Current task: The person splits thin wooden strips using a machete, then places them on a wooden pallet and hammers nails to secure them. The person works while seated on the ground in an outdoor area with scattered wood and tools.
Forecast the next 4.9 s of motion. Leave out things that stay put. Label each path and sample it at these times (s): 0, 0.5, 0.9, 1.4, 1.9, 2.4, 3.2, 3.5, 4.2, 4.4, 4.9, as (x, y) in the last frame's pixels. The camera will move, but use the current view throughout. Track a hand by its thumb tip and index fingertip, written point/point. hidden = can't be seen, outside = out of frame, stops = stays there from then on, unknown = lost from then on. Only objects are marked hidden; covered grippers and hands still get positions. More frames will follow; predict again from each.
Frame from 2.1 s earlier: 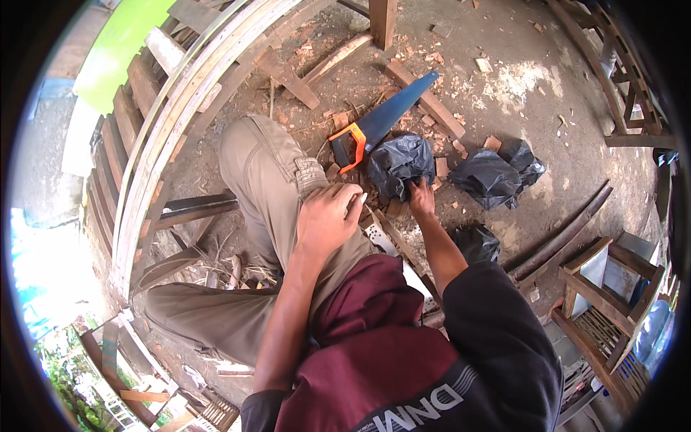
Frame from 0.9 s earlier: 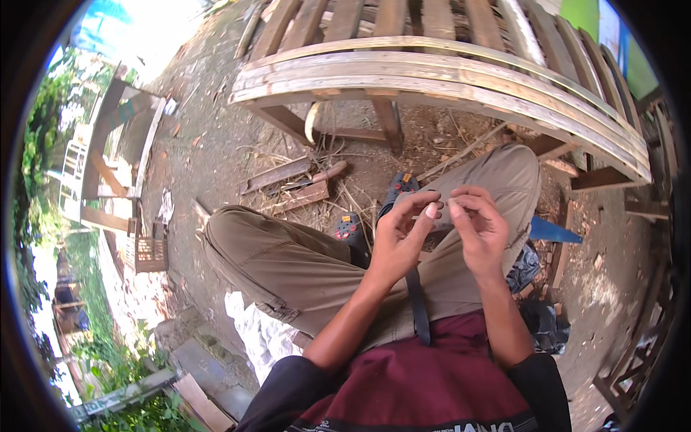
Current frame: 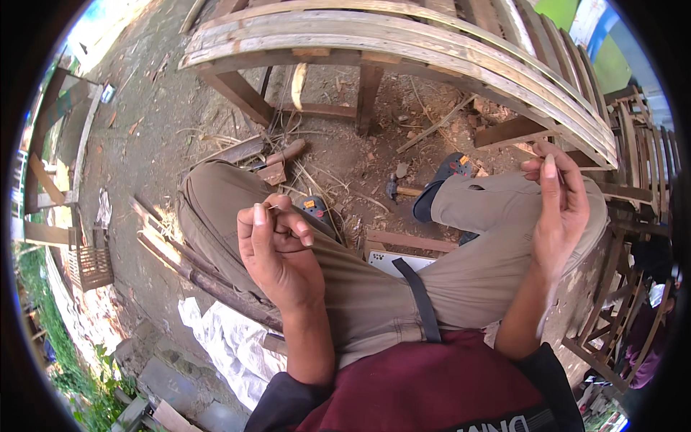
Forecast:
claw hammer with wooden handle: (410, 192) (410, 192) (406, 196) (412, 156) (421, 40) (345, 16) stops
small metal nail: (274, 211) (416, 158) (396, 174) (360, 149) (216, 61) (212, 47) (208, 34) (214, 27) (206, 35) stops
left hand: (251, 213)/(261, 214) (410, 147)/(405, 145) (386, 166)/(393, 164) (347, 143)/(357, 141) (205, 63)/(216, 62) (201, 28)/(198, 36) (206, 31)/(203, 36) (210, 23)/(207, 28) (203, 32)/(199, 34) stops
right hand: (546, 165)/(543, 146) (428, 151)/(436, 146) (397, 193)/(393, 187) (366, 176)/(368, 163) (377, 21)/(388, 21) (331, 18)/(340, 14) (335, 25)/(341, 10) (335, 25)/(341, 11) (332, 24)/(341, 15) stops

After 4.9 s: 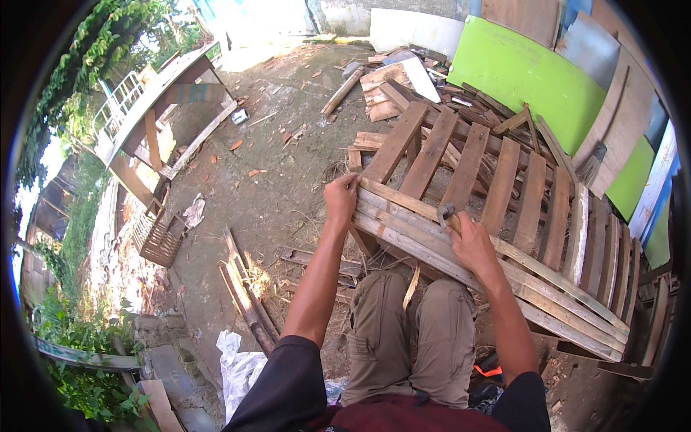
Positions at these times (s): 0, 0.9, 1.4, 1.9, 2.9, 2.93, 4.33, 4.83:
claw hammer with wooden handle: (461, 232) (457, 235) (457, 241) (457, 241) (459, 242) (459, 242) (389, 190) (388, 198)
right hand: (451, 231)/(460, 224) (456, 231)/(457, 223) (454, 239)/(456, 226) (455, 239)/(457, 226) (454, 240)/(459, 225) (454, 240)/(459, 225) (373, 179)/(383, 186) (370, 182)/(381, 186)

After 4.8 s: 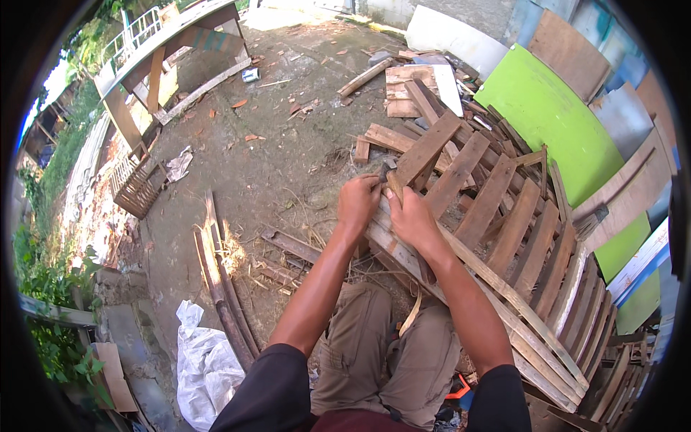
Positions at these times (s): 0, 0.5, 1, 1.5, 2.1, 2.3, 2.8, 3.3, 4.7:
claw hammer with wooden handle: (404, 211) (421, 199) (409, 206) (404, 211) (415, 196) (414, 201) (413, 199) (409, 205) outside
left hand: (381, 185)/(380, 178) (379, 181)/(375, 177) (377, 180)/(373, 180) (379, 180)/(374, 181) (378, 180)/(373, 180) (378, 180)/(373, 180) (377, 179)/(372, 181) (376, 176)/(371, 181) (497, 409)/(503, 409)
right hand: (391, 189)/(398, 195) (411, 175)/(408, 189) (401, 189)/(404, 194) (396, 190)/(400, 198) (403, 182)/(402, 197) (403, 183)/(403, 198) (406, 183)/(406, 195) (396, 190)/(405, 200) (491, 431)/(490, 430)

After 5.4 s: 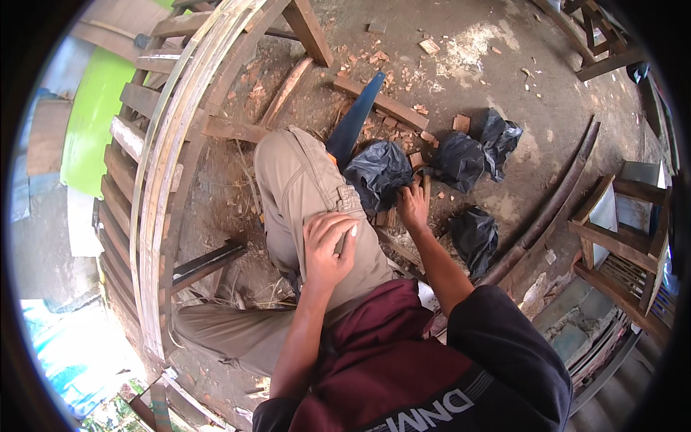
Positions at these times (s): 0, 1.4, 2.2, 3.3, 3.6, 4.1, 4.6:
claw hammer with wooden handle: (425, 197) (430, 189) (401, 112) (314, 45) (296, 58) (244, 69) (204, 94)
small metal nail: hidden hidden hidden (296, 26) (276, 37) hidden hidden
left hand: (353, 228)/(355, 223) (305, 171)/(308, 162) (247, 33)/(207, 38) (297, 33)/(306, 22) (276, 46)/(283, 35) (198, 84)/(193, 81) (170, 99)/(171, 99)
right hand: (402, 196)/(403, 184) (422, 189)/(432, 183) (392, 109)/(402, 103) (298, 31)/(299, 23) (277, 47)/(278, 39) (214, 51)/(228, 61) (179, 75)/(191, 87)

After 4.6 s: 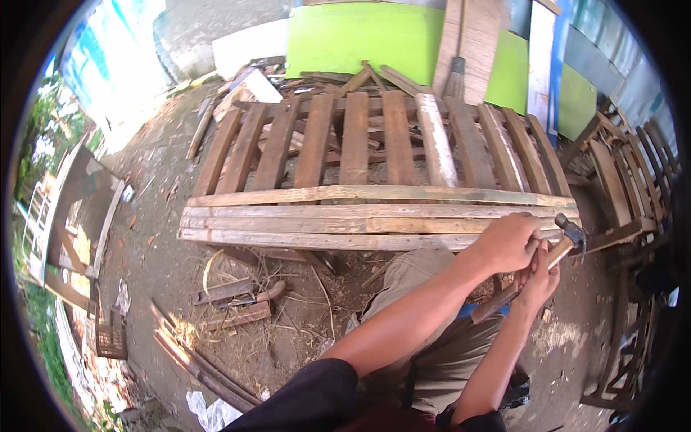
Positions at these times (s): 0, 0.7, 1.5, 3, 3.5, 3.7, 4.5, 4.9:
claw hammer with wooden handle: (537, 270) (582, 264) (575, 232) (585, 224) stops
left hand: (532, 243)/(530, 239) (566, 208)/(569, 202) (567, 196)/(562, 193) (564, 202)/(566, 199) stops
right hand: (545, 242)/(538, 255) (597, 247)/(590, 245) (585, 220)/(579, 221) (586, 206)/(585, 211) (587, 204)/(586, 208) (588, 202)/(587, 208) (584, 209)/(583, 218) (587, 204)/(585, 214)

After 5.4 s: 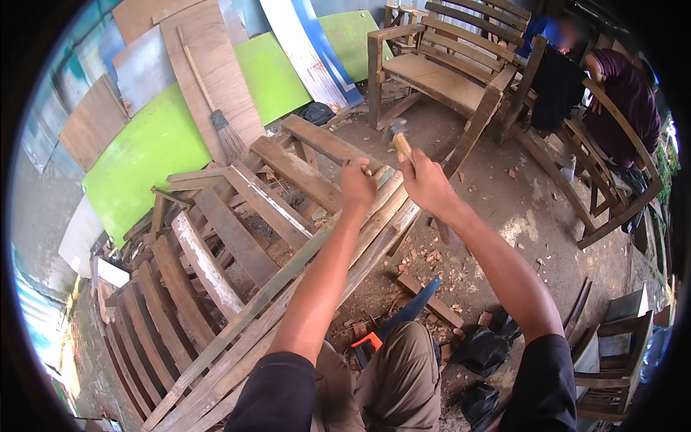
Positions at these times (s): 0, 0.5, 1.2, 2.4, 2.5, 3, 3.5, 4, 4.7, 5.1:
claw hammer with wooden handle: (417, 173) (418, 163) (421, 179) (428, 158) (429, 152) (426, 182) (422, 190) (430, 197) (426, 349) (425, 337)
left hand: (366, 177)/(366, 164) (364, 176)/(366, 164) (367, 175)/(367, 163) (357, 174)/(358, 165) (358, 175)/(359, 166) (357, 170)/(358, 163) (355, 169)/(358, 162) (364, 163)/(362, 161) (330, 270)/(284, 248) (280, 357)/(218, 339)
right hand: (401, 156)/(413, 172) (397, 152)/(407, 162) (403, 156)/(415, 177) (410, 148)/(419, 168) (410, 148)/(419, 168) (407, 165)/(419, 182) (401, 179)/(413, 194) (409, 175)/(419, 192) (418, 351)/(418, 359) (412, 341)/(414, 348)

